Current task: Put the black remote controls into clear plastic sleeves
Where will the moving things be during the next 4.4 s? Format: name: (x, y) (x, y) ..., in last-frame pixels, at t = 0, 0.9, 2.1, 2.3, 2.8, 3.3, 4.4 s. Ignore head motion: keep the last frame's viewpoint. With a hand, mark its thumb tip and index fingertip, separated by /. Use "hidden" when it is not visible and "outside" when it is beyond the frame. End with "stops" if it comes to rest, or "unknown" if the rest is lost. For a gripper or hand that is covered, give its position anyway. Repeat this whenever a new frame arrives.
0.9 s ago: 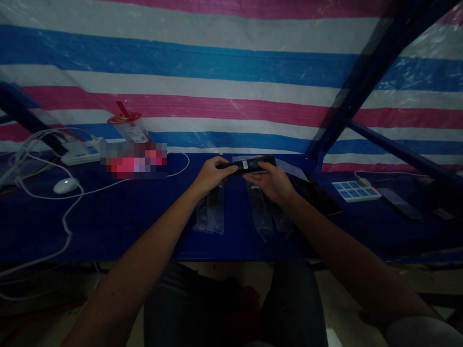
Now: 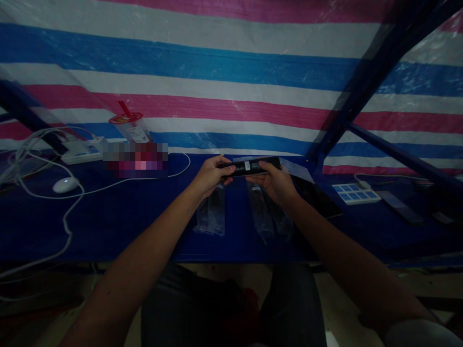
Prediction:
black battery cover: (231, 169) (227, 158) (230, 165) (233, 170) (234, 171) (236, 168) (238, 166)
left hand: (238, 168)/(231, 165) (232, 156)/(231, 163) (240, 171)/(237, 162) (241, 176)/(239, 164) (241, 179)/(240, 166) (238, 164)/(239, 161) (236, 166)/(233, 169)
right hand: (258, 163)/(260, 161) (270, 161)/(269, 161) (269, 160)/(269, 161) (267, 160)/(267, 162) (264, 162)/(265, 162) (263, 161)/(262, 160) (264, 161)/(263, 159)

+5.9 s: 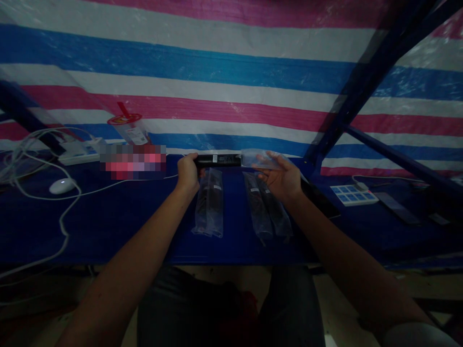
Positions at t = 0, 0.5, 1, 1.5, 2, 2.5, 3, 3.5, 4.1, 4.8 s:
black remote control: (215, 160) (214, 159) (219, 162) (230, 160) (235, 163) (243, 166) (252, 168) (254, 169) (260, 159) (242, 183)
clear plastic sleeve: (273, 163) (278, 164) (274, 166) (271, 164) (268, 165) (266, 169) (276, 169) (277, 169) (250, 160) (240, 187)
left hand: (197, 154)/(196, 157) (195, 154)/(194, 156) (202, 155)/(200, 158) (215, 154)/(212, 159) (220, 154)/(217, 162) (229, 155)/(220, 163) (233, 163)/(229, 166) (232, 164)/(227, 168) (221, 157)/(217, 161) (235, 164)/(230, 163)
right hand: (276, 155)/(268, 155) (275, 156)/(268, 156) (269, 158)/(263, 157) (264, 159)/(262, 158) (252, 171)/(258, 155) (249, 172)/(253, 157) (247, 172)/(251, 160) (245, 174)/(248, 162) (268, 158)/(268, 160) (250, 170)/(250, 171)

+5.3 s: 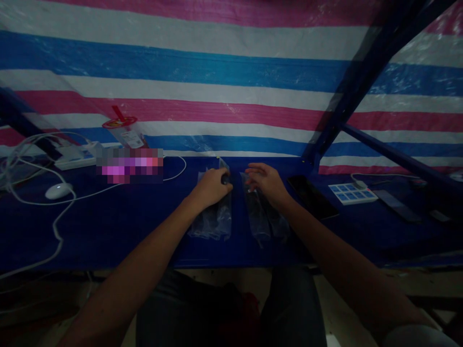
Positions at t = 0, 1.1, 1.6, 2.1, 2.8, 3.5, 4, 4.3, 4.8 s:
black remote control: (256, 208) (256, 208) (257, 209) (259, 193) (264, 157) (257, 145) (246, 150) (236, 155) (230, 159)
clear plastic sleeve: (257, 211) (257, 211) (257, 210) (260, 195) (264, 157) (259, 143) (251, 143) (245, 145) (229, 130)
left hand: (229, 184)/(232, 178) (223, 171)/(224, 171) (222, 169)/(225, 171) (226, 168)/(229, 169) (246, 187)/(242, 170) (242, 180)/(235, 175) (230, 181)/(229, 169) (224, 183)/(225, 171) (223, 181)/(222, 172)
right hand: (249, 175)/(248, 167) (245, 191)/(251, 180) (240, 188)/(250, 180) (249, 170)/(250, 171) (282, 129)/(269, 137) (293, 102)/(267, 113) (287, 111)/(265, 116) (278, 116)/(258, 116) (272, 108)/(253, 105)

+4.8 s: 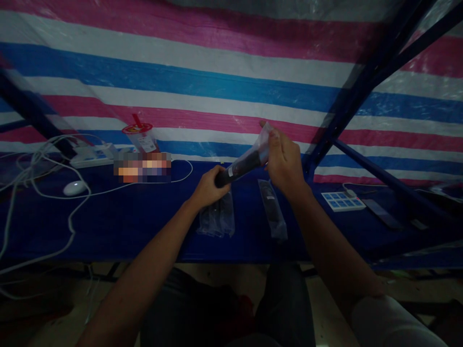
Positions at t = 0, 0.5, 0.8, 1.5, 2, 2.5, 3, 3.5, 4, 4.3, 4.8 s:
black remote control: (239, 169) (238, 168) (238, 171) (241, 178) (227, 167) (238, 171) (241, 178) (244, 176) (242, 176) (244, 177) (246, 176)
clear plastic sleeve: (251, 157) (256, 155) (259, 158) (262, 172) (286, 165) (266, 170) (264, 173) (267, 174) (267, 175) (269, 174) (271, 174)
black battery cover: hidden hidden hidden hidden (212, 173) (221, 177) (227, 180) (229, 175) stops
left hand: (228, 185)/(228, 177) (226, 185)/(227, 173) (225, 185)/(227, 172) (232, 190)/(231, 172) (223, 177)/(218, 167) (234, 185)/(227, 169) (237, 190)/(232, 175) (235, 176)/(231, 177) (233, 175)/(225, 175) (235, 175)/(226, 176) (234, 174)/(231, 173)
right hand: (275, 132)/(259, 125) (289, 129)/(268, 126) (293, 138)/(270, 137) (266, 166)/(255, 168) (291, 160)/(279, 159) (272, 163)/(258, 164) (251, 174)/(249, 171) (255, 171)/(251, 171) (253, 173)/(250, 172) (255, 172)/(253, 171) (258, 170)/(255, 170)

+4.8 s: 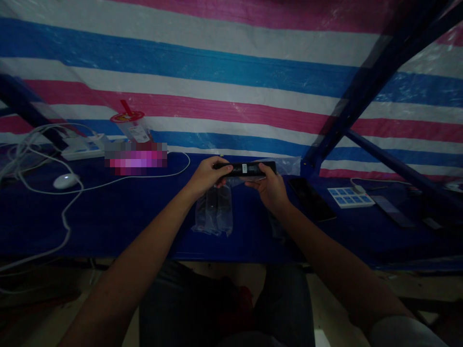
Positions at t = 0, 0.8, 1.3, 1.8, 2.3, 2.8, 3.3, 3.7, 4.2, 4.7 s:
black remote control: (246, 170) (251, 169) (252, 169) (251, 169) (249, 170) (248, 169) (248, 168) (249, 168) (245, 166) (211, 153)
black battery cover: (226, 169) (222, 161) (221, 160) (228, 169) (230, 171) (230, 170) (231, 170) (233, 170) (231, 166) hidden
left hand: (233, 167)/(230, 166) (229, 165)/(228, 160) (228, 162)/(227, 160) (235, 175)/(233, 164) (236, 178)/(234, 167) (236, 175)/(234, 166) (232, 169)/(231, 166) (234, 170)/(229, 168) (230, 164)/(226, 162) (193, 152)/(191, 152)
right hand: (259, 164)/(256, 164) (268, 163)/(264, 163) (268, 163)/(264, 164) (265, 163)/(262, 164) (263, 162)/(260, 164) (263, 162)/(260, 162) (261, 163)/(259, 161) (261, 164)/(259, 161) (271, 156)/(261, 159) (276, 159)/(275, 153)

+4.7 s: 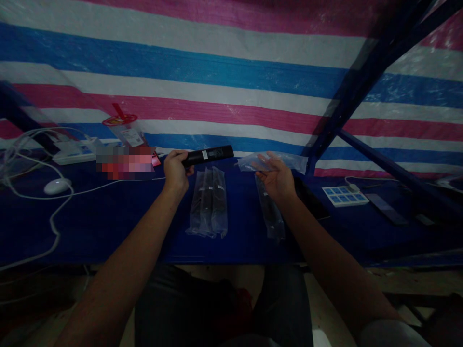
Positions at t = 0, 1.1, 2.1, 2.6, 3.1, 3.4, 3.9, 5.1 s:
black remote control: (205, 155) (210, 164) (228, 165) (237, 165) (242, 166) (243, 166) (252, 164) (255, 168)
left hand: (187, 154)/(185, 155) (192, 158)/(191, 160) (212, 162)/(211, 161) (221, 163)/(215, 164) (222, 163)/(219, 164) (222, 166)/(219, 165) (226, 165)/(222, 167) (229, 168)/(224, 169)
right hand: (269, 160)/(269, 154) (264, 165)/(265, 156) (257, 165)/(262, 157) (253, 165)/(259, 160) (252, 165)/(256, 161) (251, 164)/(254, 163) (249, 164)/(250, 164) (242, 168)/(242, 165)

